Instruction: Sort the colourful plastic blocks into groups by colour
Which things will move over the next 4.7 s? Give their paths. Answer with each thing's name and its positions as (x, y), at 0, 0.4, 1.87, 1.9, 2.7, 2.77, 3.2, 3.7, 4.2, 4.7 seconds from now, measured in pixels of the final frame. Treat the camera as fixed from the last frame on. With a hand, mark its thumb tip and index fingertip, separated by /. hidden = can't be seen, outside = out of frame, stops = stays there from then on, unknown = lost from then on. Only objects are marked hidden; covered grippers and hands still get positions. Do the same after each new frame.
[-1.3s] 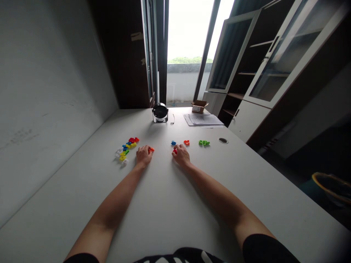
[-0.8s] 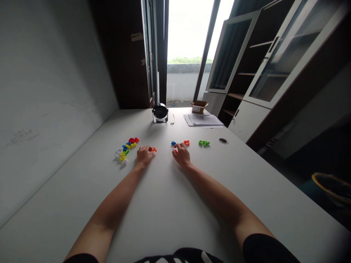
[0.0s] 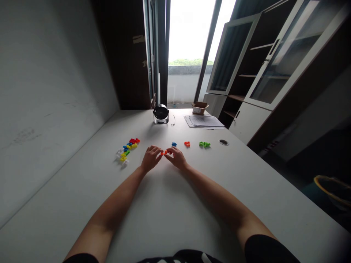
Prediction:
orange plastic block: (164, 153) (164, 154) (164, 154) (164, 154) (172, 145) (178, 141) (192, 146) stops
right hand: (166, 155)/(166, 153) (167, 156)/(166, 155) (166, 157)/(165, 155) (166, 157)/(165, 155) (173, 149)/(173, 145) (179, 145)/(179, 142) (192, 146)/(194, 144) stops

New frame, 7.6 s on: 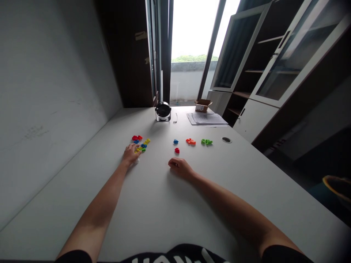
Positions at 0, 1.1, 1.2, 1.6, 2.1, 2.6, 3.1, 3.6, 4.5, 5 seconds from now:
yellow plastic block: (139, 150) (147, 146) (156, 147) (174, 155) (172, 157) (172, 159) (172, 158) (191, 149) (191, 152) (191, 152)
left hand: (140, 151)/(139, 146) (149, 147)/(148, 144) (156, 149)/(154, 146) (173, 158)/(173, 154) (173, 160)/(172, 154) (171, 158)/(172, 158) (171, 160)/(172, 156) (167, 158)/(169, 156) (169, 161)/(172, 160) (168, 161)/(171, 161)
right hand: (171, 165)/(170, 167) (172, 165)/(170, 167) (173, 162)/(172, 164) (176, 158)/(176, 155) (175, 158)/(175, 157) (175, 161)/(174, 160) (174, 161)/(173, 160) (192, 151)/(193, 150) stops

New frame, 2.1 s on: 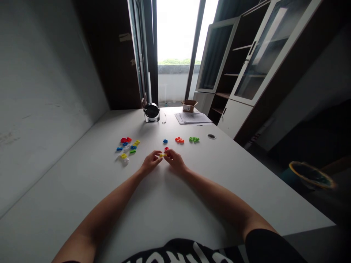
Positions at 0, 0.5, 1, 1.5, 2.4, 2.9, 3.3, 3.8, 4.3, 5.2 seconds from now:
yellow plastic block: (162, 156) (162, 157) (162, 156) (180, 146) stops
white plastic block: (126, 161) (126, 161) (126, 161) (126, 161) (126, 161) (126, 161) (126, 161) (126, 161) (130, 160) (138, 157)
left hand: (163, 158)/(162, 153) (161, 157)/(162, 156) (161, 159)/(161, 155) (157, 157)/(159, 155) (159, 160)/(161, 159) (158, 160)/(161, 160) (159, 160)/(162, 160) (150, 153)/(152, 153) (132, 153)/(133, 150) (136, 161)/(140, 157)
right hand: (165, 157)/(165, 155) (165, 159)/(164, 159) (164, 160)/(163, 158) (181, 149)/(181, 147) (181, 149)/(182, 150) (182, 150)/(182, 149) (180, 150)/(181, 149) (180, 150)/(180, 150) (180, 150)/(180, 149) (179, 150)/(177, 151)

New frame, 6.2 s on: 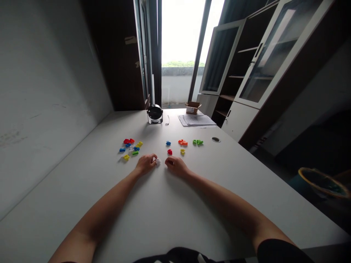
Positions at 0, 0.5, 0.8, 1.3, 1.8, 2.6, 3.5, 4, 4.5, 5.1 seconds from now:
white plastic block: (157, 161) (161, 163) (165, 165) (167, 164) (164, 159) (160, 156) (161, 162) (160, 161) (157, 160) (156, 161)
left hand: (156, 161)/(157, 159) (159, 166)/(163, 161) (161, 167)/(164, 162) (166, 166)/(167, 163) (162, 162)/(162, 159) (161, 159)/(161, 156) (160, 164)/(161, 161) (159, 164)/(160, 162) (158, 164)/(159, 162) (155, 167)/(156, 163)
right hand: (168, 164)/(165, 165) (167, 160)/(167, 162) (168, 158)/(167, 160) (170, 155)/(170, 158) (168, 158)/(167, 158) (170, 160)/(169, 161) (168, 163)/(167, 164) stops

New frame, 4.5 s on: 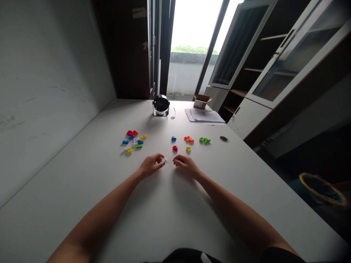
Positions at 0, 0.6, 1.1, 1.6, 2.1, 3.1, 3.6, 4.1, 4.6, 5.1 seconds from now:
white plastic block: (165, 160) (163, 161) (169, 160) (171, 159) (171, 161) (171, 162) (172, 164) (171, 160) stops

